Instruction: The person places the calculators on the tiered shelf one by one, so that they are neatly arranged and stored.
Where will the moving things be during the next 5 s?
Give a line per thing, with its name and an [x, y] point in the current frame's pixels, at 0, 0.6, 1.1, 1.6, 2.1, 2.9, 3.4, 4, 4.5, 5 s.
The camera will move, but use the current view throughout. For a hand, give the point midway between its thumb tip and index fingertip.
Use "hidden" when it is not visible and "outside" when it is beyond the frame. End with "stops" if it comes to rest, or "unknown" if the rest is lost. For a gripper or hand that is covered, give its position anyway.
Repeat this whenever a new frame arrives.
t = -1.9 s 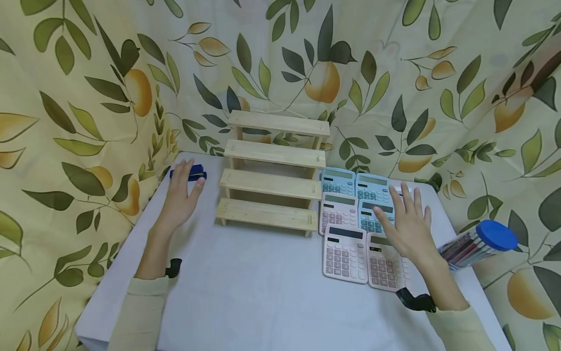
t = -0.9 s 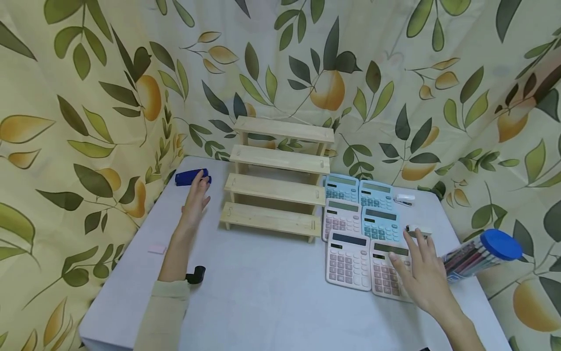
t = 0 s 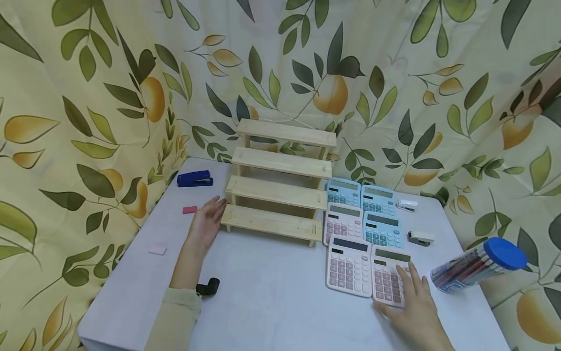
pink calculator: [393, 276] [392, 276] [392, 276] [392, 274] [396, 271] [390, 245] [381, 225] [378, 216] [368, 205] [357, 190]
right hand: [395, 281] [393, 281] [395, 280] [396, 276] [398, 274] [390, 248] [381, 228] [377, 220] [366, 211] [356, 195]

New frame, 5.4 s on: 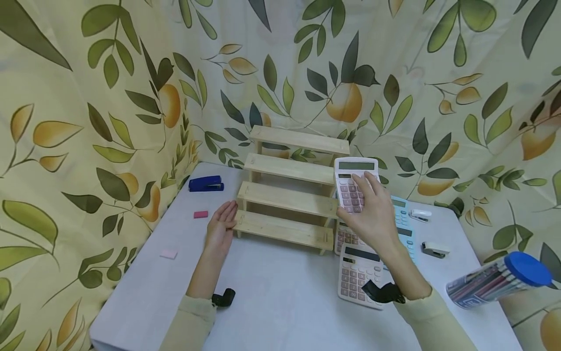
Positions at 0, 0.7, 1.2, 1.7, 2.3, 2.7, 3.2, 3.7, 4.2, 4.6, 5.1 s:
pink calculator: [358, 186] [338, 170] [327, 159] [315, 148] [300, 135] [291, 133] [286, 131] [284, 129] stops
right hand: [357, 192] [338, 177] [325, 167] [314, 156] [298, 143] [290, 139] [283, 136] [281, 132] [280, 134] [292, 138] [311, 154]

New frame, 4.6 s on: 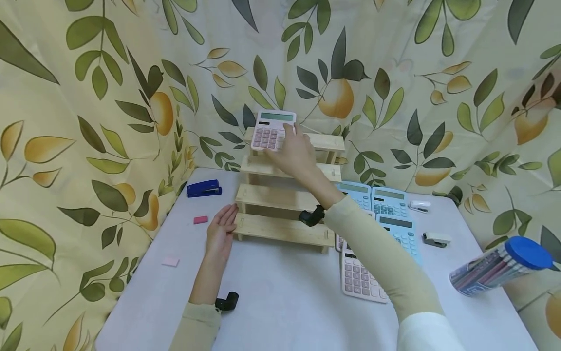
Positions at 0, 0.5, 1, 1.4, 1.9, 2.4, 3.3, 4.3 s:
right hand: [285, 137] [305, 152] [331, 179] [352, 201] [362, 233] [366, 257] [359, 271] [362, 272]

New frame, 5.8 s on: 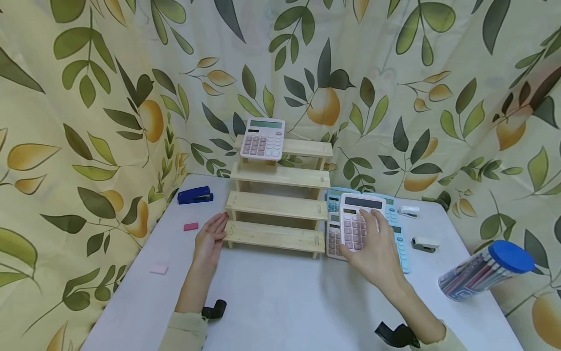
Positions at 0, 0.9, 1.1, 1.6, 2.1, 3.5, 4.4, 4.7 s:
pink calculator: [364, 224] [360, 201] [359, 194] [353, 177] [347, 165] [314, 140] [307, 137] [306, 138]
right hand: [361, 228] [357, 205] [356, 198] [350, 181] [344, 169] [312, 145] [303, 140] [304, 142]

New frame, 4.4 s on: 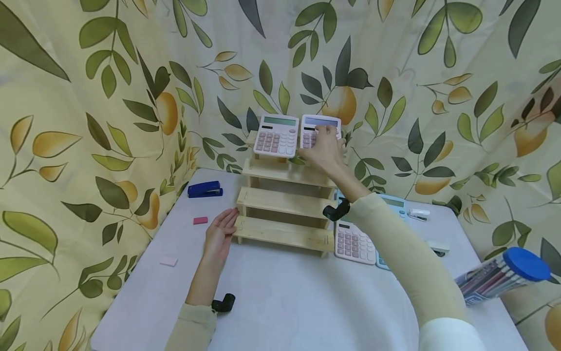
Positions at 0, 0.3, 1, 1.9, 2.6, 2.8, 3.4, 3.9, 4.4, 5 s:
right hand: [317, 139] [318, 141] [325, 141] [358, 164] [372, 203] [373, 212] [367, 231] [364, 238] [358, 243] [354, 245]

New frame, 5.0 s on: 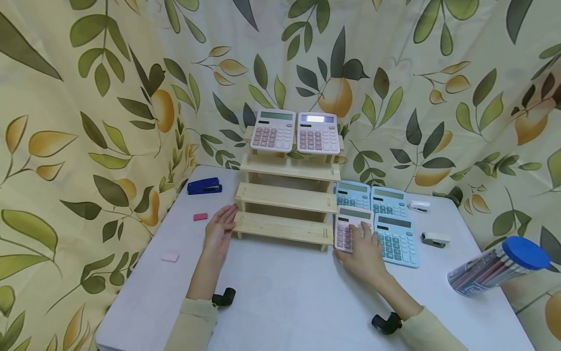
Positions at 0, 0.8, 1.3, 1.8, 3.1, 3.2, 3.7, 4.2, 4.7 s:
pink calculator: [354, 231] [354, 230] [352, 229] [351, 230] [357, 220] [358, 218] [362, 209] [365, 200] [355, 194]
right hand: [353, 238] [348, 235] [352, 230] [352, 229] [361, 221] [363, 220] [363, 210] [365, 202] [355, 195]

